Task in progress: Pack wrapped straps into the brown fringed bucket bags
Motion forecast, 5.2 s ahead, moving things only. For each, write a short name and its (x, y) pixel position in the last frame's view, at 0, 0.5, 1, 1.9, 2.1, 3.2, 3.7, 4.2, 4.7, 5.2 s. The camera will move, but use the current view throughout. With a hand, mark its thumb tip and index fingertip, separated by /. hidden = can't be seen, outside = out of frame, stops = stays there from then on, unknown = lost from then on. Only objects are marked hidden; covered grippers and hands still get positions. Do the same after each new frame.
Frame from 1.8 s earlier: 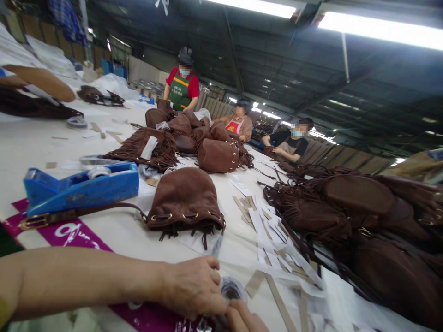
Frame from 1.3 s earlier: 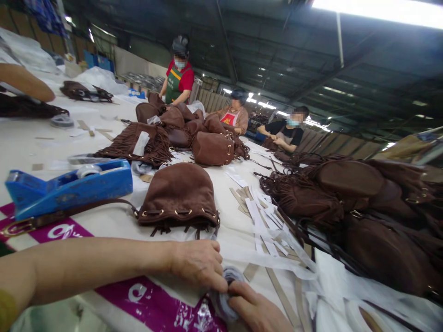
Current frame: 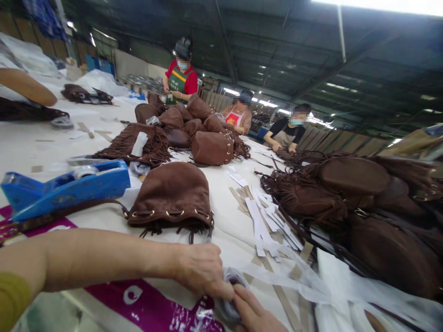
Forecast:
coiled strap wrapped in white tissue: (233, 293) (237, 274) (237, 220) (197, 221) (196, 220) (190, 235) (202, 229) (193, 228) (187, 240) (187, 252)
white and tan cardboard strip: hidden hidden hidden (253, 214) (249, 218) (208, 268) (193, 240) (190, 246) (188, 242) (191, 246)
left hand: (216, 294)/(219, 297) (222, 248)/(234, 240) (209, 213)/(228, 206) (194, 219)/(199, 230) (193, 218)/(199, 229) (186, 235)/(191, 243) (191, 244)/(184, 247) (187, 240)/(180, 244) (185, 254)/(181, 254) (186, 263)/(177, 261)

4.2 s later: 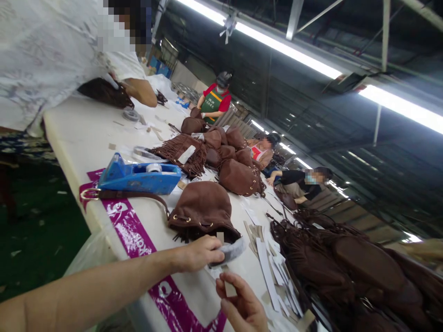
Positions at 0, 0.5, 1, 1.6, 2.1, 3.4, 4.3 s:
coiled strap wrapped in white tissue: (230, 251) (222, 259) (215, 269) (223, 269) (227, 270) (226, 269) (232, 263)
white and tan cardboard strip: (224, 266) (222, 261) (222, 266) (222, 271) (228, 269) (228, 270) (236, 265)
left hand: (223, 259)/(217, 261) (217, 271)/(214, 269) (211, 278)/(207, 274) (217, 283)/(221, 277) (224, 272)/(230, 266) (225, 277)/(225, 269) (233, 270)/(235, 264)
right hand: (226, 301)/(227, 281) (222, 270)/(219, 274) (221, 271)/(217, 277) (229, 275)/(226, 274) (234, 264)/(230, 267) (233, 261)/(231, 270) (241, 258)/(237, 264)

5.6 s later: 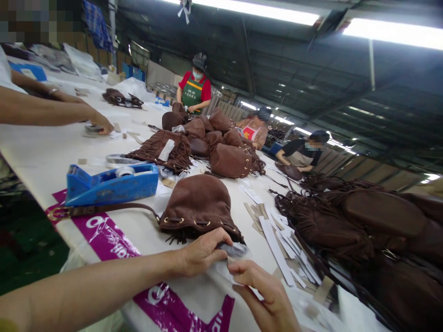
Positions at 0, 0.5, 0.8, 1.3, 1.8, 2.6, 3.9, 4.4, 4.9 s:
coiled strap wrapped in white tissue: (233, 250) (233, 246) (233, 242) (232, 249) (230, 243) (231, 250) (227, 247) (224, 244) (217, 252)
white and tan cardboard strip: (233, 265) (218, 266) (219, 273) (219, 265) (220, 247) (222, 249) (218, 246) (216, 244) (218, 253)
left hand: (224, 254)/(230, 247) (222, 250)/(229, 245) (223, 245)/(229, 242) (221, 251)/(229, 247) (218, 246)/(226, 241) (216, 254)/(231, 230) (216, 255)/(223, 229) (215, 252)/(222, 230) (213, 260)/(228, 238)
right hand: (237, 284)/(237, 292) (221, 278)/(213, 287) (227, 317)/(226, 316) (220, 264)/(213, 276) (220, 259)/(213, 254) (219, 256)/(219, 255) (216, 253)/(221, 254) (222, 280)/(229, 265) (222, 263)/(218, 267)

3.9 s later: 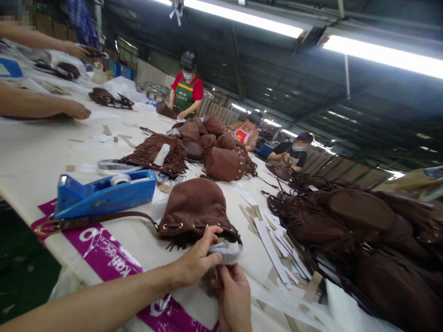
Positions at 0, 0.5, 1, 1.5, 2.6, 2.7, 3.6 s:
coiled strap wrapped in white tissue: (227, 252) (224, 249) (218, 257) (218, 260) (219, 257) stops
white and tan cardboard strip: (218, 252) (216, 249) (218, 259) (217, 270) (218, 268) stops
left hand: (217, 261)/(222, 234) (216, 258)/(222, 235) (215, 266)/(227, 243) (216, 268)/(215, 272) (213, 272)/(220, 269) stops
right hand: (217, 259)/(221, 259) (224, 286)/(230, 270) (223, 268)/(219, 273) (224, 279)/(215, 280) (224, 272)/(223, 267) (227, 270)/(223, 267) (228, 277)/(223, 282)

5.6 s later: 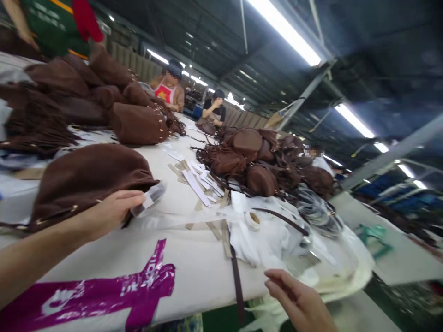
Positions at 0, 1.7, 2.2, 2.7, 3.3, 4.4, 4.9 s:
coiled strap wrapped in white tissue: hidden hidden hidden (149, 206) (156, 212) stops
white and tan cardboard strip: hidden hidden hidden (146, 212) (153, 217) (157, 221) (157, 221)

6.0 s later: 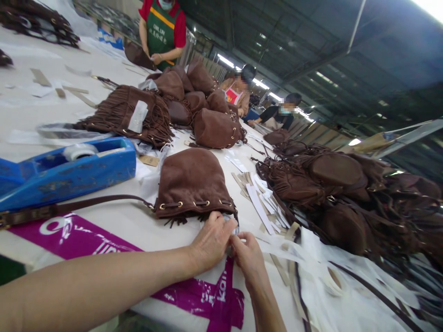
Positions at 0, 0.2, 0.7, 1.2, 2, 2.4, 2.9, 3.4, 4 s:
coiled strap wrapped in white tissue: (230, 231) (231, 229) (230, 232) (237, 230) (235, 226) (236, 225) (235, 228) (239, 229) (234, 190)
brown fringed bucket bag: (193, 184) (193, 184) (193, 184) (193, 184) (193, 184) (193, 184) (193, 184) (193, 184) (193, 173)
white and tan cardboard strip: (232, 232) (232, 233) (230, 239) (235, 234) (232, 227) (234, 225) (232, 231) (238, 233) (235, 194)
left hand: (228, 236)/(233, 234) (229, 236)/(229, 240) (228, 243)/(227, 244) (231, 238)/(232, 240) (238, 233)/(231, 233) (240, 229)/(230, 230) (235, 240)/(229, 236) (240, 251)/(234, 236) (199, 202)/(201, 192)
right hand: (229, 234)/(235, 238) (229, 233)/(236, 238) (237, 252)/(243, 247) (240, 245)/(250, 247) (245, 238)/(245, 242) (242, 244)/(236, 246) (233, 240)/(236, 245) (244, 243)/(242, 241) (246, 183)/(245, 190)

